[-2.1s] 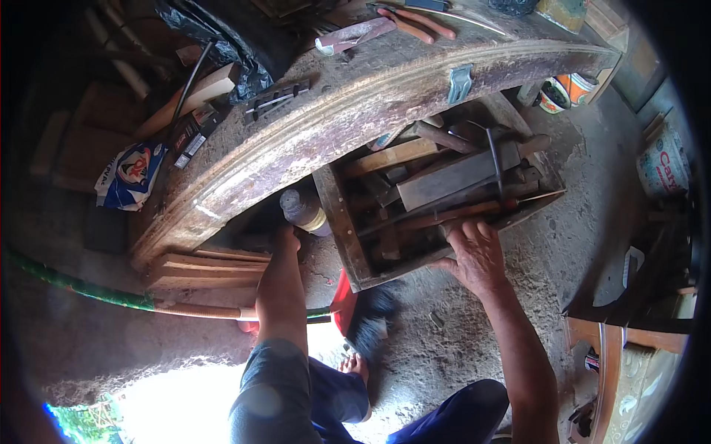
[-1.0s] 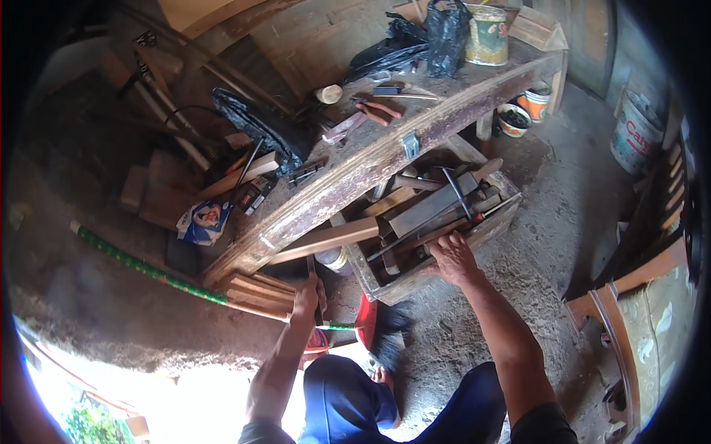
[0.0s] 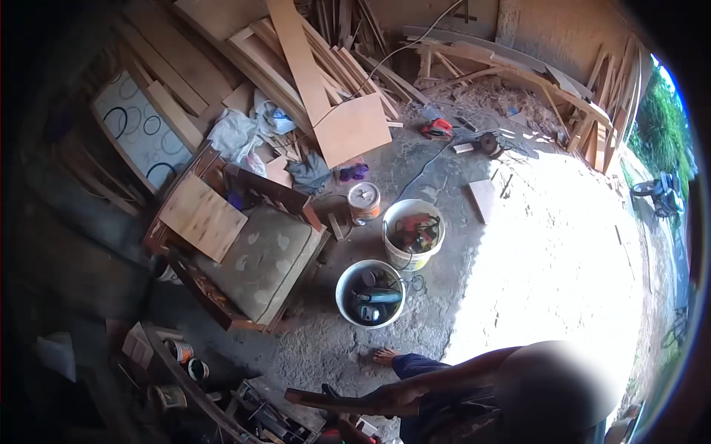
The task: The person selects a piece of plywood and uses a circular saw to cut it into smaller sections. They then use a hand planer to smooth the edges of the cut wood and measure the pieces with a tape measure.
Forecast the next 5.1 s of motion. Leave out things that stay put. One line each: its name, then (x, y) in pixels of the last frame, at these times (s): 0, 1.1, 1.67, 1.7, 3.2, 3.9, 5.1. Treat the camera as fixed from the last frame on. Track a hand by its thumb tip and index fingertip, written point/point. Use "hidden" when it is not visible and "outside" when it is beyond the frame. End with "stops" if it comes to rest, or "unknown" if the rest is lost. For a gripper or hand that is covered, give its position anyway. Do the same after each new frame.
wooden saw guide with black metal crossbar: (339, 403) hidden (481, 184) (482, 184) hidden hidden (481, 84)
small rectangular wood block: hidden (460, 151) (460, 151) (460, 151) (453, 152) (531, 95) (494, 64)
left hand: (344, 410)/(343, 407) (476, 266)/(464, 266) (491, 195)/(481, 195) (493, 193)/(482, 194) unknown
right hand: (381, 403)/(377, 399) (571, 259)/(571, 261) (565, 212)/(563, 217) (562, 205)/(561, 209) (463, 156)/(460, 156) (539, 96)/(535, 101) (478, 57)/(478, 59)

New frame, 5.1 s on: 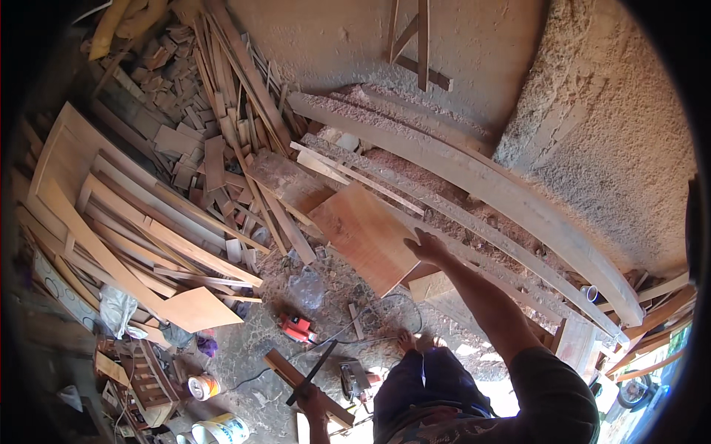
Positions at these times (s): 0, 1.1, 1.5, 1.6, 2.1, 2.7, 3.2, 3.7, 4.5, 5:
wooden saw guide with black metal crossbar: (304, 387) (308, 371) (318, 355) (320, 352) (314, 355) (319, 310) (424, 268) (463, 271) (439, 285) (394, 307)
reddish-brown wooden board: (369, 235) (530, 212) (537, 209) (541, 208) stops
pale plywood panel with red stain: (578, 344) (578, 344) (578, 344) (578, 344) (578, 344) (578, 344) (578, 344) (578, 344) (561, 368) (568, 372)
left hand: (315, 387)/(309, 386) (341, 345)/(331, 342) (337, 350)/(327, 347) (334, 354)/(324, 351) (317, 355)/(316, 354) (326, 308)/(335, 307) (433, 267)/(430, 275) (471, 269)/(463, 280) (449, 284)/(442, 295) (404, 306)/(401, 309)
right hand: (406, 242)/(418, 230) (545, 225)/(540, 235) (550, 222)/(567, 226) (553, 222)/(571, 225) (453, 298)/(444, 272) (415, 286)/(414, 257) (579, 389)/(583, 388) (586, 376)/(583, 376) (583, 348)/(587, 345) (568, 338)/(576, 330)

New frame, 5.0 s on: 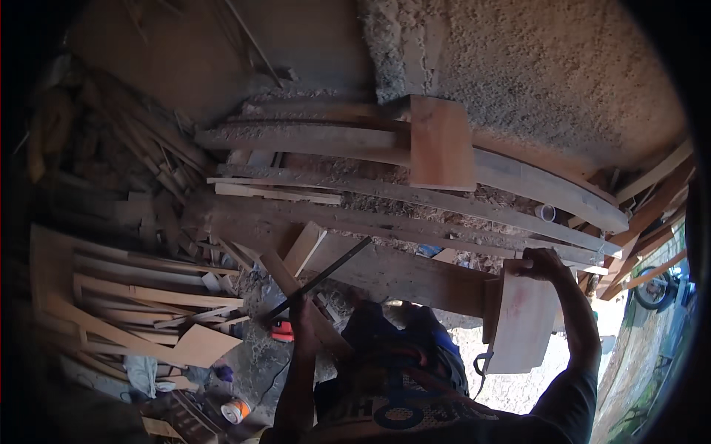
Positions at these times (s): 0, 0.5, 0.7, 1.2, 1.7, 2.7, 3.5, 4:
wooden saw guide with black metal crossbar: (298, 297) (278, 342) (272, 355) (265, 352) (265, 348) (330, 432) outside (444, 435)
pale plywood panel with red stain: (524, 316) (424, 257) (283, 230) (254, 249) (254, 243) (232, 242) (232, 242) hidden
left hand: (303, 295)/(309, 296) (280, 339)/(286, 340) (273, 351)/(279, 351) (264, 349)/(271, 348) (265, 345)/(272, 344) (324, 426)/(328, 422) outside/(418, 438) (438, 441)/(444, 426)
right hand: (517, 276)/(529, 264) (514, 149)/(522, 159) (393, 175)/(391, 164) (319, 243)/(323, 251) (308, 237)/(314, 242) (327, 266)/(321, 255) (350, 329)/(345, 324) (388, 400)/(389, 397)

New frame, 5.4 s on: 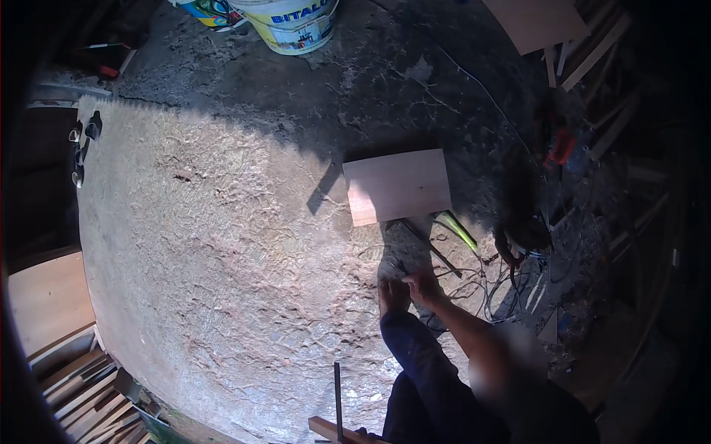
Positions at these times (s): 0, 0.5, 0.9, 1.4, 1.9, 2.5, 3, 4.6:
wooden saw guide with black metal crossbar: (339, 431) (258, 272) (228, 51) (192, 61) (206, 46) outside outside (192, 43)
blue power cord with plug: (478, 87) (478, 87) (478, 87) (440, 96) (396, 44) (432, 37) (427, 76) (427, 76)
black power cord with plug: (450, 291) (449, 280) (356, 103) (306, 100) (322, 88) (328, 49) outside (362, 58)
left hand: (339, 439)/(356, 430) (223, 277)/(280, 259) (218, 37)/(252, 58) (213, 47)/(232, 66) (225, 30)/(243, 49) outside/(238, 2) outside (203, 31)/(215, 51)
right hand: (404, 284)/(402, 284) (297, 267)/(296, 242) (345, 42)/(342, 44) (361, 24)/(360, 21) outside unknown

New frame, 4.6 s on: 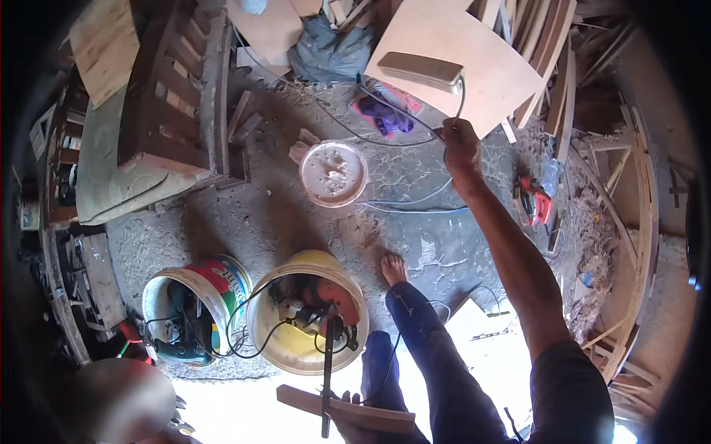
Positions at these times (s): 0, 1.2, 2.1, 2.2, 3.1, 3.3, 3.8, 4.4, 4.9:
wooden saw guide with black metal crossbar: (330, 408) (339, 412) (327, 415) (339, 413) (359, 412) (367, 409) (365, 411) (338, 432) (342, 432)
white four-socket power strip: (420, 71) (449, 272) (469, 229) (467, 220) (465, 238) stops
blue power cord with plug: (417, 210) (417, 210) (417, 210) (417, 210) (398, 229) (387, 228) (376, 239) (381, 238) (376, 242)
black power cord with plug: (417, 314) (427, 323) (422, 317) (427, 311) (432, 316) (439, 311) (430, 323) (422, 330) (423, 329)
left hand: (333, 403)/(338, 392) (348, 400)/(350, 391) (336, 407)/(339, 400) (345, 407)/(347, 399) (369, 408)/(361, 404) (377, 403)/(368, 401) (375, 405)/(367, 405) (348, 430)/(339, 423) (350, 422)/(346, 419)
right hand: (444, 125)/(440, 126) (465, 260)/(462, 261) (455, 218)/(454, 223) (457, 218)/(454, 227) (473, 280)/(468, 276) (464, 303)/(460, 298) (434, 267)/(440, 261) (474, 254)/(477, 251) (471, 247)/(475, 242)

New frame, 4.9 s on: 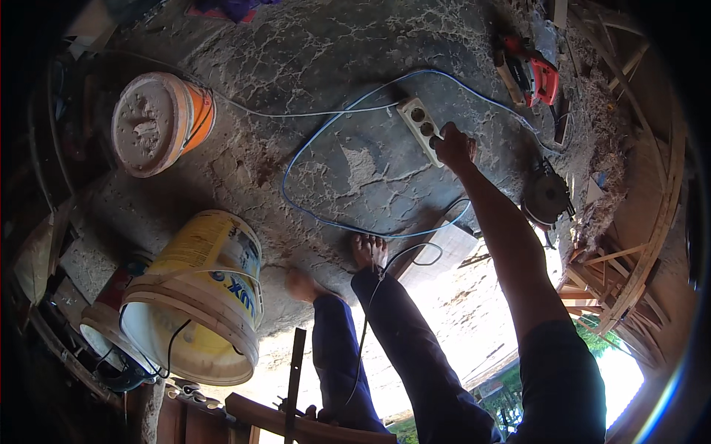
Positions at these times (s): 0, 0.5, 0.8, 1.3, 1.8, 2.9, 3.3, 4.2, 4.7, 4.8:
wooden saw guide with black metal crossbar: (294, 426) (306, 437) outside outside outside outside (307, 426) (286, 411) (295, 420) (308, 424)
blue power cord with plug: (292, 164) (321, 135) stops
black power cord with plug: (384, 272) (374, 311) (454, 293) (597, 388) (581, 439) (569, 364) (423, 272) (430, 267) (489, 244) (489, 244)
left hand: (299, 417)/(301, 406) outside/(315, 418) outside/(331, 437) outside outside outside/(396, 420) (350, 442)/(354, 412) (328, 414)/(330, 408) (337, 432)/(328, 405) (345, 434)/(341, 407)
right hand: (438, 141)/(443, 132) (425, 243)/(428, 227) outside outside outside (628, 313)/(624, 297) (439, 165)/(439, 169) (428, 136)/(430, 138) (421, 169)/(451, 148) (425, 219)/(441, 189)

